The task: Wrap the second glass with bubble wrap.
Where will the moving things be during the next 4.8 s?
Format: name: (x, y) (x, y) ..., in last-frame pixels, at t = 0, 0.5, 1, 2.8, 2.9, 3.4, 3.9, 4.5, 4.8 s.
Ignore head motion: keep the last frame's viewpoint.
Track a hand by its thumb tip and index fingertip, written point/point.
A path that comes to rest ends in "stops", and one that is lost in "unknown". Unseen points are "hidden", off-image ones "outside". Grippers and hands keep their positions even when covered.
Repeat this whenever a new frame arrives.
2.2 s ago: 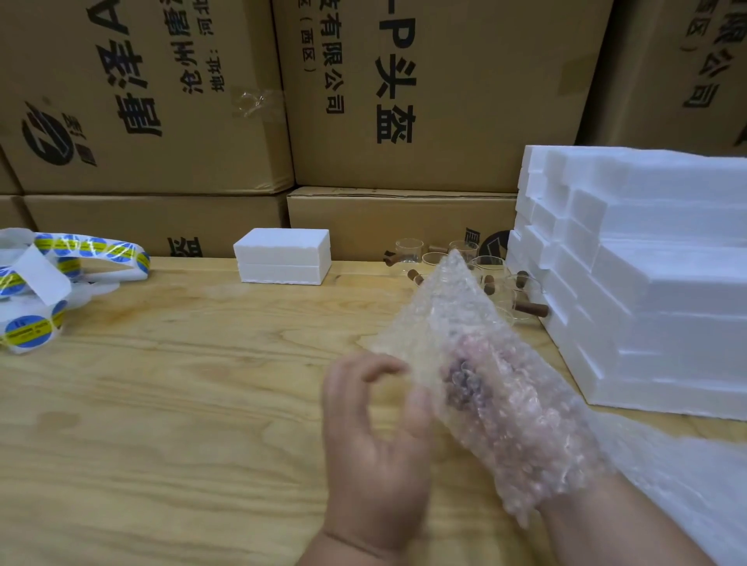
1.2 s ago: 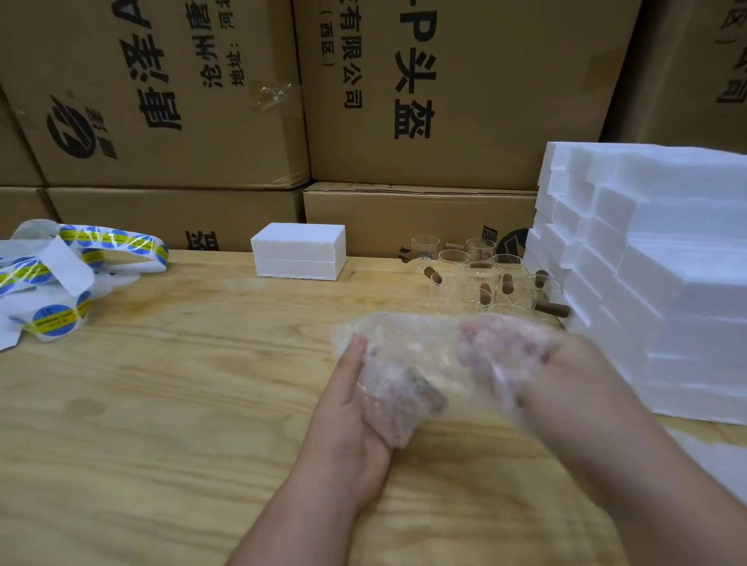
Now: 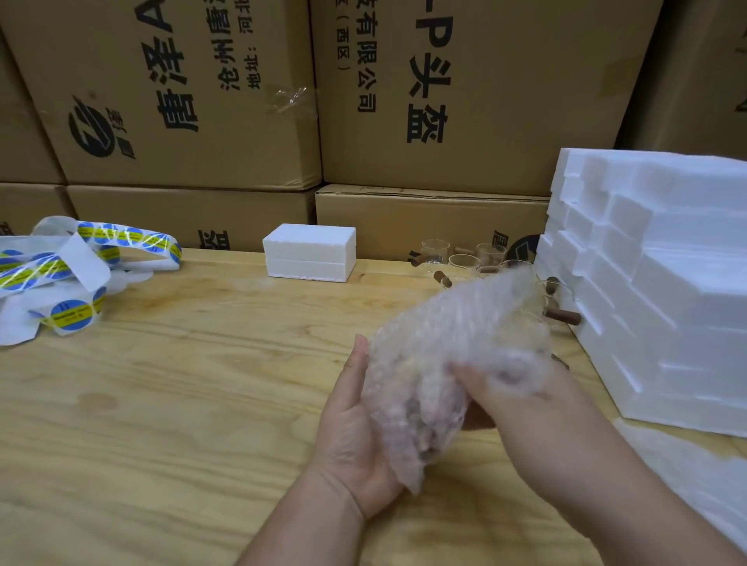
glass cup with wooden handle: (411, 397) (418, 400) (444, 389) (465, 378) (448, 377) (461, 388) (423, 385) (449, 390) (453, 390)
bubble wrap pouch: (449, 356) (461, 351) (482, 331) (472, 401) (457, 397) (466, 395) (423, 381) (453, 383) (456, 383)
left hand: (375, 340)/(443, 353) (384, 344)/(448, 356) (420, 357)/(453, 349) (449, 397)/(440, 335) (451, 390)/(437, 344) (439, 402)/(463, 361) (443, 415)/(431, 364) (431, 407)/(443, 355) (434, 405)/(446, 356)
right hand: (451, 361)/(427, 371) (434, 407)/(446, 419) (463, 372)/(461, 373) (438, 386)/(444, 364) (455, 379)/(437, 357) (459, 389)/(451, 386) (421, 420)/(419, 369) (449, 406)/(450, 398) (446, 403)/(452, 389)

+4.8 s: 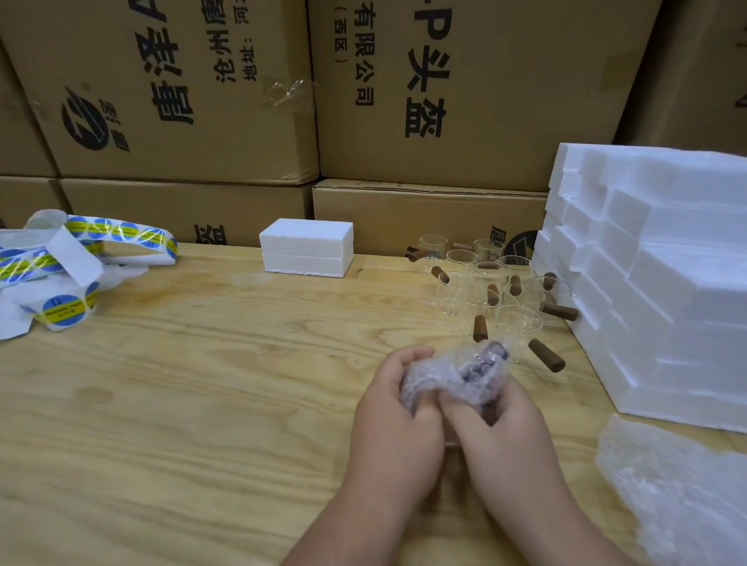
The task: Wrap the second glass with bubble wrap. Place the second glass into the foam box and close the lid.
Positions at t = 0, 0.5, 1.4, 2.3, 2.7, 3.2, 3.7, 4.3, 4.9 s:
glass cup with wooden handle: (449, 385) (468, 387) (447, 394) (450, 390) (446, 391) (427, 375) (263, 330) (299, 331) (346, 331)
bubble wrap pouch: (453, 378) (474, 385) (450, 390) (452, 390) (449, 389) (431, 374) (265, 326) (302, 328) (350, 328)
white foam box base: (700, 336) (700, 336) (700, 336) (700, 336) outside outside (463, 487) stops
white foam box lid: (702, 282) (702, 282) (702, 282) (702, 282) outside outside (465, 447) (456, 430) (498, 370)
left hand: (431, 400)/(443, 351) (493, 436)/(458, 345) (461, 433)/(443, 344) (457, 413)/(437, 362) (457, 412)/(437, 357) (440, 393)/(419, 350) (270, 331)/(225, 335) (312, 330)/(258, 316) (345, 335)/(307, 313)
right hand: (443, 398)/(448, 384) (476, 370)/(461, 396) (462, 372)/(472, 331) (672, 368)/(620, 301) (681, 356)/(626, 311) (703, 339)/(665, 280) (390, 524)/(344, 505) (508, 512)/(473, 356) (504, 347)/(499, 319)

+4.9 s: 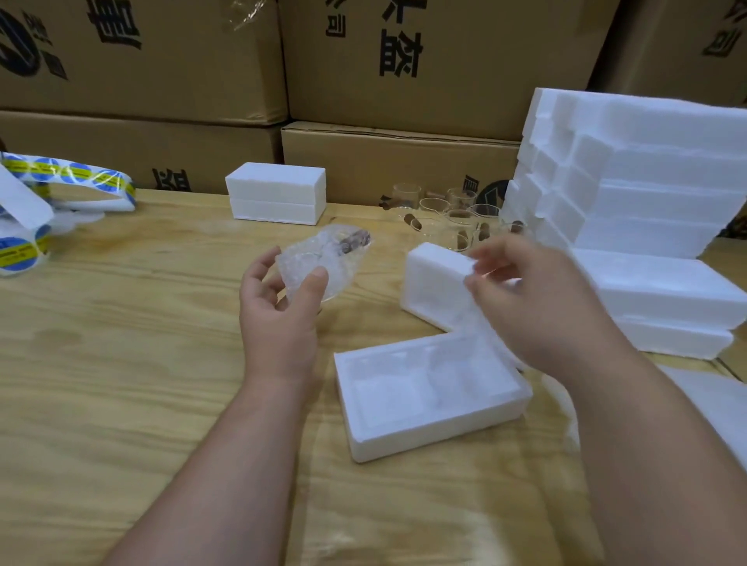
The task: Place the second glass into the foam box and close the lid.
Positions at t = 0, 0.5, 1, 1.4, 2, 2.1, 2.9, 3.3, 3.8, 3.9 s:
glass cup with wooden handle: (317, 264) (344, 317) (406, 373) (377, 380) (388, 373) (389, 372) (404, 363) stops
bubble wrap pouch: (321, 261) (350, 314) (405, 372) (377, 378) (392, 373) (394, 372) (413, 365) stops
white foam box base: (430, 393) (430, 393) (435, 408) (431, 408) (422, 397) (426, 394) (443, 387) (447, 387) (438, 384) (440, 384)
white foam box lid: (461, 298) (481, 295) (481, 295) (481, 295) (481, 295) (481, 295) (480, 290) (456, 280) (430, 283) (433, 285)
left hand: (317, 271)/(278, 250) (338, 340)/(306, 286) (421, 431)/(389, 319) (405, 474)/(351, 297) (393, 435)/(371, 304) (401, 438)/(384, 316) (398, 444)/(352, 307) (399, 435)/(330, 297) (402, 420)/(340, 278) (401, 418)/(345, 279)
right hand: (467, 278)/(464, 253) (432, 284)/(426, 253) (391, 413)/(368, 324) (367, 392)/(349, 338) (331, 325)/(342, 274) (331, 305)/(345, 241) (518, 297)/(551, 273) (513, 292)/(523, 234) (481, 286)/(480, 225) (486, 291)/(480, 241)

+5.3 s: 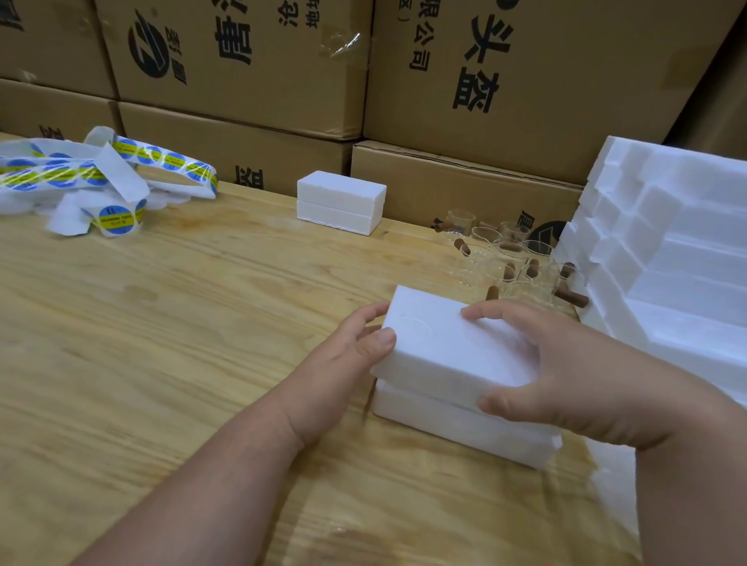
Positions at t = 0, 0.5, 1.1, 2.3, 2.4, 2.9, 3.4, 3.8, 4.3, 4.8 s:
white foam box base: (461, 418) (465, 425) (464, 423) (464, 427) (462, 426) (467, 424) (403, 352) (333, 280) (315, 229) (327, 219)
white foam box lid: (465, 356) (470, 364) (464, 364) (463, 367) (463, 368) (467, 365) (405, 310) (336, 248) (316, 199) (323, 209)
left hand: (392, 339)/(395, 305) (409, 363)/(405, 311) (423, 425)/(396, 292) (425, 424)/(398, 285) (424, 427)/(397, 286) (424, 426)/(408, 293) (363, 320)/(354, 274) (298, 287)/(277, 269) (309, 295)/(298, 270) (301, 286)/(298, 265)
right hand: (478, 408)/(458, 308) (477, 426)/(463, 326) (465, 413)/(453, 328) (384, 396)/(395, 305) (377, 384)/(393, 309) (394, 384)/(421, 282) (410, 361)/(423, 291) (348, 292)/(357, 237) (317, 230)/(329, 194) (346, 239)/(382, 195)

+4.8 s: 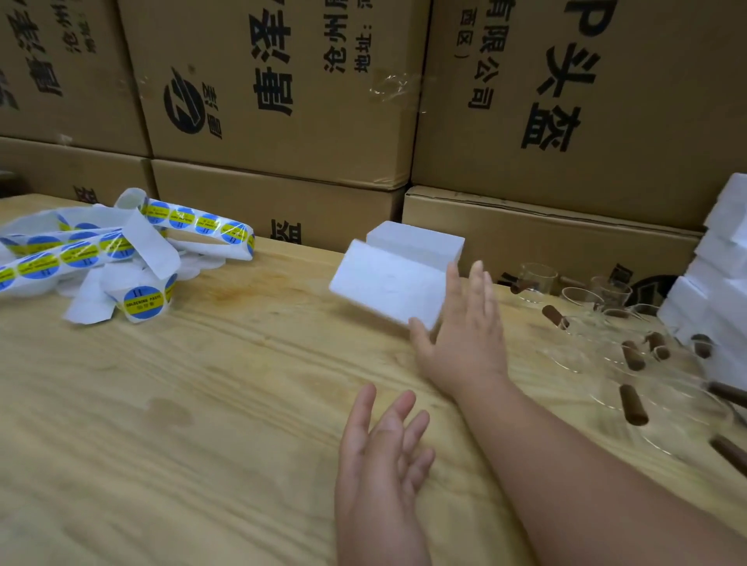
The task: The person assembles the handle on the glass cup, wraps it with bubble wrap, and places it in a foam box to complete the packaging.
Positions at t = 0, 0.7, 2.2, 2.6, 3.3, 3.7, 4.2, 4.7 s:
white foam box lid: (389, 284) (323, 331) (102, 353) (333, 228) (385, 252) (391, 255) (394, 261) (394, 261)
right hand: (416, 318)/(461, 263) (342, 373)/(341, 325) (80, 423)/(129, 356) (350, 258)/(354, 234) (404, 279)/(391, 249) (403, 264)/(392, 250) (389, 271)/(382, 243) (380, 282)/(386, 246)

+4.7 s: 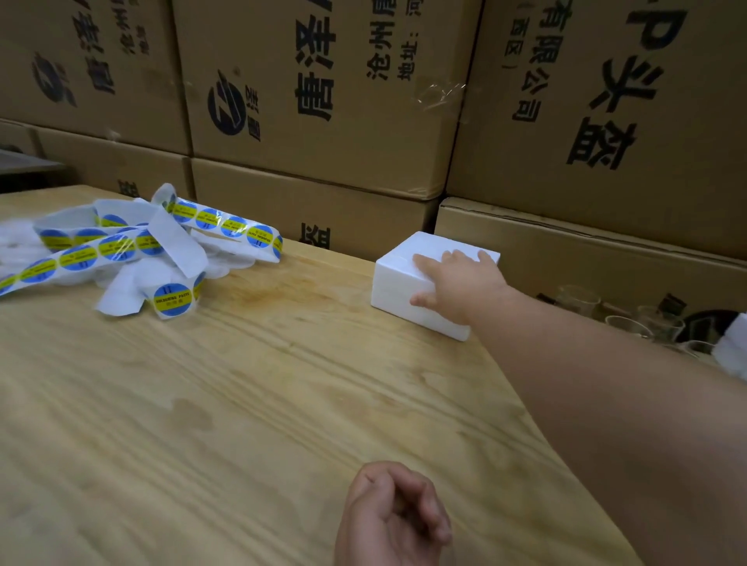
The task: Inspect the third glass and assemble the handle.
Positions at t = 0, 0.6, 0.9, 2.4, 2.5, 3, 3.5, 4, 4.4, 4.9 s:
glass cup with wooden handle: outside outside hidden outside outside outside (626, 544) outside outside outside
left hand: (399, 444)/(417, 481) (396, 444)/(414, 501) (440, 438)/(451, 541) (462, 461)/(519, 482) (508, 482)/(549, 478) outside/(593, 512) (648, 546)/(630, 486) outside/(653, 501) outside/(680, 504) outside
right hand: (411, 295)/(418, 258) outside/(479, 482) outside outside outside outside/(671, 564) (712, 544)/(721, 542) (710, 546)/(693, 510) outside/(660, 500) outside/(686, 529)

